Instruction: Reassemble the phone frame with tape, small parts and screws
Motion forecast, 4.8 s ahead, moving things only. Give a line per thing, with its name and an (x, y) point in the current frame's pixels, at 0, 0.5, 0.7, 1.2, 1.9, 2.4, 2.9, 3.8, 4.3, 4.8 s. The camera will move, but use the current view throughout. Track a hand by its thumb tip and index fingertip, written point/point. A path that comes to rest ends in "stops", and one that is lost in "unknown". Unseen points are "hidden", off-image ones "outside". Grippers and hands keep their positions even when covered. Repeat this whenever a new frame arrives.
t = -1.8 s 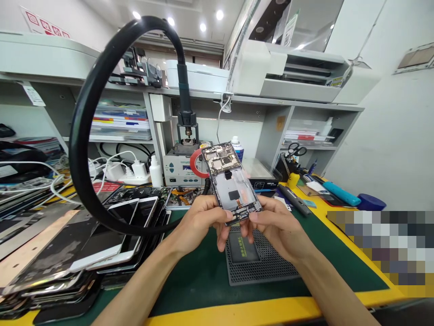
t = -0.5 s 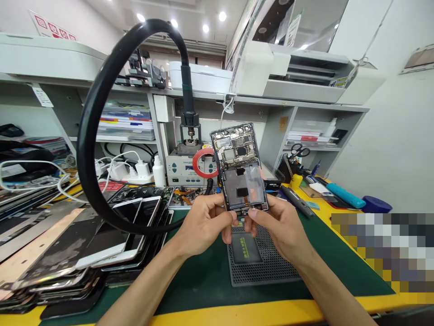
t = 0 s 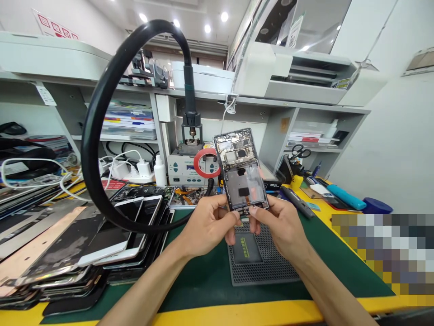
opened phone frame: (241, 172) (228, 185) (218, 193) (215, 191) (216, 191) (221, 196) (218, 198) (207, 190) stops
perforated metal tweezers: hidden hidden hidden hidden hidden hidden hidden (266, 210) (259, 211) (281, 190)
left hand: (243, 212)/(244, 219) (227, 187)/(241, 186) (223, 186)/(233, 182) (225, 188)/(233, 185) (226, 189)/(237, 192) (230, 190)/(236, 201) (223, 185)/(232, 200) (210, 178)/(225, 181) (200, 176)/(221, 180) (200, 177)/(220, 181)
right hand: (249, 207)/(250, 215) (243, 215)/(241, 220) (234, 219)/(235, 224) (234, 228)/(222, 223) (232, 232)/(225, 232) (228, 235)/(223, 230) (228, 233)/(223, 227) (282, 210)/(277, 208) (278, 212)/(278, 216) (246, 205)/(246, 202)

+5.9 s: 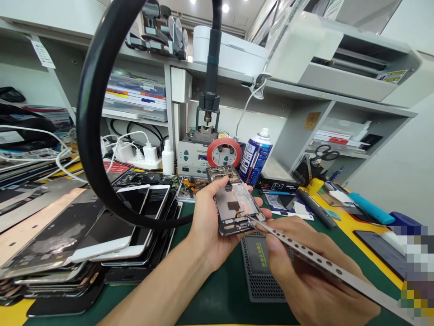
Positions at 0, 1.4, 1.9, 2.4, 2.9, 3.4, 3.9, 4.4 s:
opened phone frame: (234, 201) (233, 202) (234, 201) (233, 202) (230, 201) (221, 188) (217, 179) (217, 177)
perforated metal tweezers: (322, 264) (304, 269) (301, 268) (300, 271) (289, 266) (306, 235) (267, 214) (266, 222)
small black speaker module: (244, 223) (244, 224) (244, 223) (243, 223) (241, 219) (239, 214) hidden hidden
left hand: (229, 180)/(250, 185) (229, 183)/(252, 186) (229, 183)/(250, 186) (228, 184)/(249, 186) (227, 182)/(245, 185) (223, 172)/(238, 173) (233, 178)/(237, 176) (233, 178)/(239, 178)
right hand: (270, 241)/(272, 238) (268, 247)/(260, 245) (266, 247)/(259, 252) (269, 244)/(258, 252) (262, 244)/(250, 242) (309, 204)/(298, 236) (247, 211)/(241, 213) (247, 218)/(239, 217)

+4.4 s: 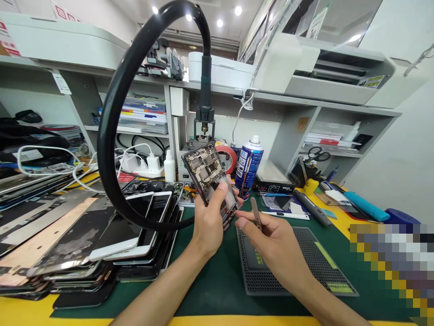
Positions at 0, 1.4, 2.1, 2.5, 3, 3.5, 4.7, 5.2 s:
opened phone frame: (212, 182) (217, 187) (217, 186) (220, 190) stops
perforated metal tweezers: (257, 220) (285, 297) (290, 305) (290, 225) (284, 219) (292, 213) (294, 221) outside
small black speaker module: hidden (237, 240) (239, 240) (243, 220) (245, 218) (260, 222) (259, 237) (254, 258)
left hand: (225, 183)/(231, 182) (213, 174)/(238, 175) (211, 174)/(238, 174) (214, 174)/(239, 179) (217, 175)/(239, 179) (213, 172)/(243, 179) (214, 173)/(244, 182) (214, 174)/(246, 178)
right hand: (239, 217)/(234, 217) (267, 259)/(245, 258) (262, 265)/(248, 261) (256, 217)/(253, 223) (257, 210)/(258, 224) (271, 221)/(269, 220) (267, 232)/(268, 231) (298, 317)/(269, 295)

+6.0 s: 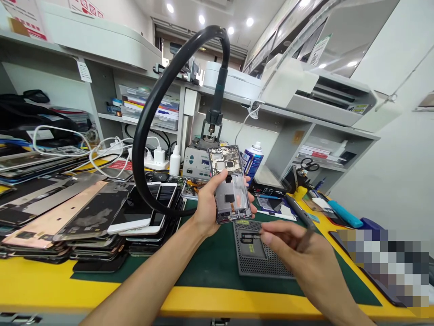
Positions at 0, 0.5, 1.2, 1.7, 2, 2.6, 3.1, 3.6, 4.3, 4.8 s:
opened phone frame: (230, 184) (242, 191) (239, 191) (238, 193) (239, 195) (239, 194) (239, 191) stops
perforated metal tweezers: (304, 241) (295, 257) (286, 249) (296, 216) (279, 242) (266, 254) (315, 256) (285, 250) (288, 232) (297, 225)
small black speaker module: (250, 237) (265, 210) (260, 207) (253, 222) (241, 224) (241, 225) (260, 227) (260, 250) (263, 239) (268, 228)
left hand: (227, 170)/(250, 179) (261, 207)/(259, 191) (258, 197)/(256, 191) (251, 185)/(256, 194) (248, 182)/(258, 196) (245, 179)/(262, 193) (243, 179)/(263, 192) (248, 186)/(262, 200) (245, 182)/(261, 192) (246, 183)/(261, 192)
right hand: (262, 234)/(262, 231) (273, 212)/(273, 216) (267, 205)/(267, 212) (263, 221)/(263, 221) (256, 232)/(251, 225) (255, 233)/(248, 228) (275, 233)/(273, 227) (268, 251)/(263, 249) (271, 236)/(271, 241) (278, 226)/(277, 230)

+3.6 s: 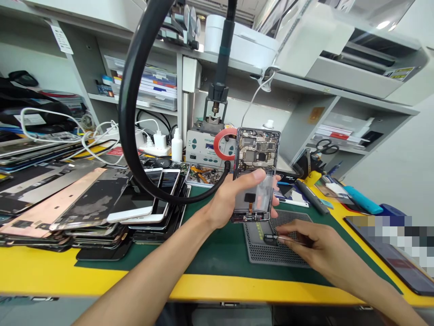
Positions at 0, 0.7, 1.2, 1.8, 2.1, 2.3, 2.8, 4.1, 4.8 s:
opened phone frame: (255, 175) (251, 173) (252, 175) (252, 174) (249, 172) (249, 169) (251, 174) (235, 186) (253, 176)
perforated metal tweezers: (302, 240) (307, 222) (319, 215) (317, 183) (306, 179) (306, 182) (343, 193) (356, 214) (334, 224)
small black speaker module: (272, 239) (277, 228) (283, 217) (282, 185) (275, 182) (278, 187) (286, 193) (300, 195) (298, 196)
left hand: (264, 170)/(281, 187) (260, 165)/(278, 178) (261, 166)/(277, 177) (283, 184)/(274, 175) (278, 183)/(271, 173) (274, 182)/(271, 172) (279, 189)/(278, 181) (272, 200)/(273, 190) (290, 194)/(280, 187)
right hand: (282, 240)/(276, 237) (287, 226)/(285, 230) (297, 216)/(293, 219) (296, 182)/(289, 189) (287, 180)/(282, 187) (291, 182)/(284, 188) (372, 168)/(342, 180) (326, 204)/(321, 194) (303, 207)/(307, 197)

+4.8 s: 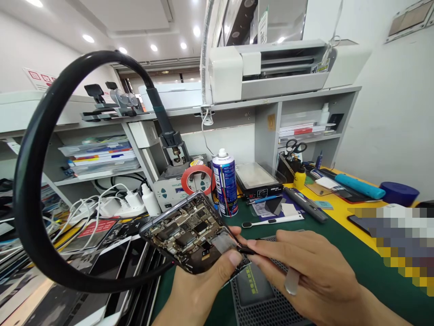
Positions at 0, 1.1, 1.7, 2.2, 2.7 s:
opened phone frame: (197, 235) (198, 230) (195, 231) (168, 233) (173, 230)
perforated metal tweezers: (292, 278) (278, 272) (265, 277) (261, 281) (266, 278)
small black speaker module: (245, 249) (245, 266) (248, 274) (240, 290) (239, 297)
left hand: (237, 248)/(237, 232) (206, 219)/(220, 215) (183, 212)/(202, 213) (144, 230)/(204, 207) (153, 259)/(210, 217)
right hand: (261, 256)/(253, 247) (258, 274)/(250, 264) (252, 277)/(261, 287) (240, 287)/(256, 300) (241, 274)/(245, 289)

